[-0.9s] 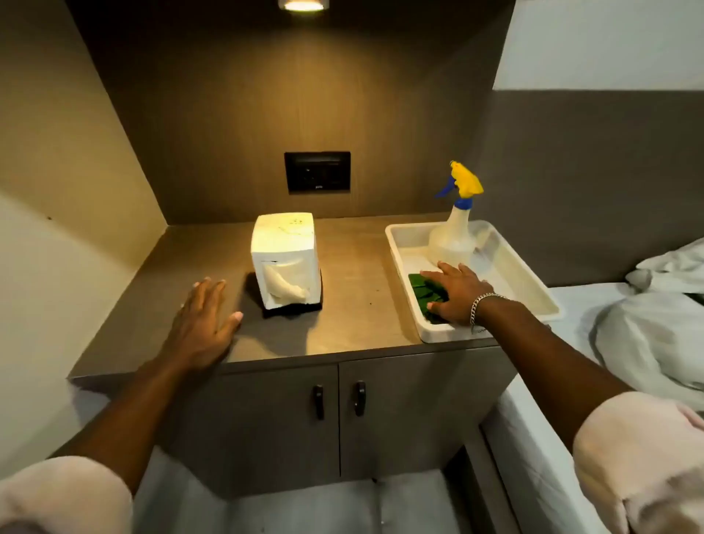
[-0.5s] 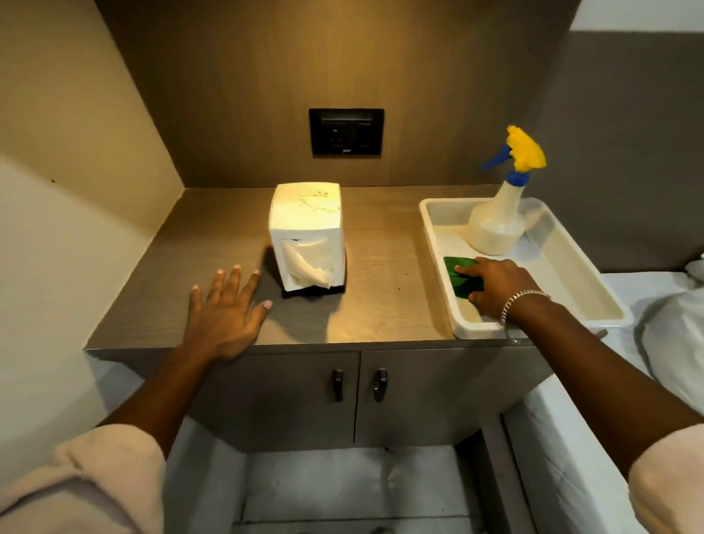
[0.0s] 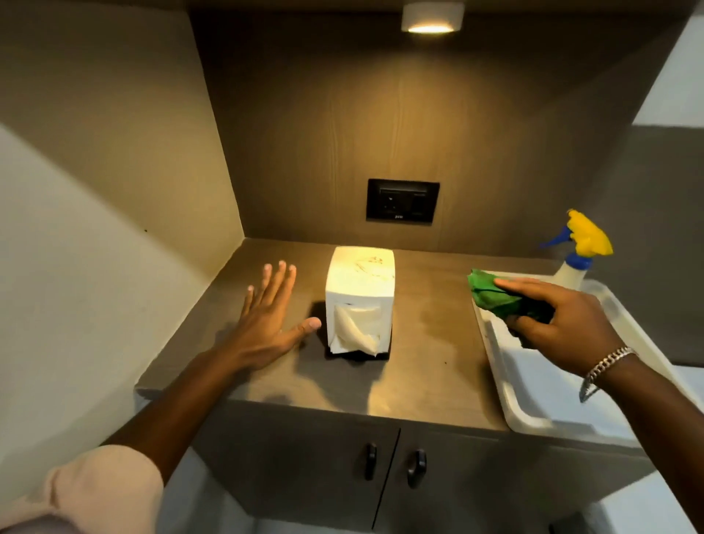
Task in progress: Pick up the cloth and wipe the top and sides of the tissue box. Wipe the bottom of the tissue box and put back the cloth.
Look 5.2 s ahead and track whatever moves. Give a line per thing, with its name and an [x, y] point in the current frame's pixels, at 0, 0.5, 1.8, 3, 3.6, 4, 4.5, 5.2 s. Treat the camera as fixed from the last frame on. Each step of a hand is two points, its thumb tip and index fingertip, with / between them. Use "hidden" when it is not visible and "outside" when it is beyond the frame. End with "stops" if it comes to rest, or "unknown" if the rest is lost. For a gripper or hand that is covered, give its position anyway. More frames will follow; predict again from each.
green cloth: [502, 299] [360, 248] [432, 286] [439, 287] [390, 389] [426, 415] [440, 338] [446, 356]
white tissue box: [360, 301] [364, 300] [362, 304] [353, 316] [360, 308] [360, 311] [366, 317] [348, 316]
left hand: [316, 319]/[292, 265] [337, 296]/[345, 235] [375, 304]/[393, 244] [384, 265]/[398, 247] [389, 275]/[399, 246] [382, 311]/[381, 253] [404, 307]/[365, 263] [375, 275]/[362, 241]
right hand: [515, 325]/[497, 283] [370, 257]/[357, 230] [440, 304]/[433, 271] [397, 287]/[402, 270] [365, 398]/[370, 374] [413, 395]/[422, 368] [409, 332]/[404, 314] [403, 346]/[414, 324]

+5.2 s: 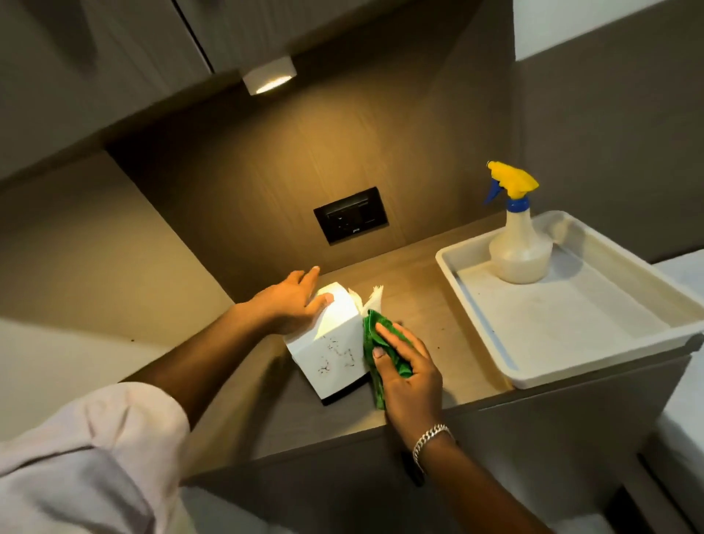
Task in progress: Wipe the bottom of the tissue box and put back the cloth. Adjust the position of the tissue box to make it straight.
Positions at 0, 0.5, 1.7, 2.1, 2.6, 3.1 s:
green cloth: [382, 352] [279, 364] [452, 335] [502, 312] [525, 318] [525, 318]
left hand: [334, 296]/[317, 270] [332, 308]/[355, 280] [348, 314]/[339, 275] [358, 308]/[329, 277] [368, 352]/[299, 333] [324, 339]/[315, 324]
right hand: [376, 352]/[380, 327] [310, 375]/[313, 344] [473, 322]/[448, 306] [502, 340]/[492, 302] [378, 261]/[374, 254] [351, 250]/[355, 302]

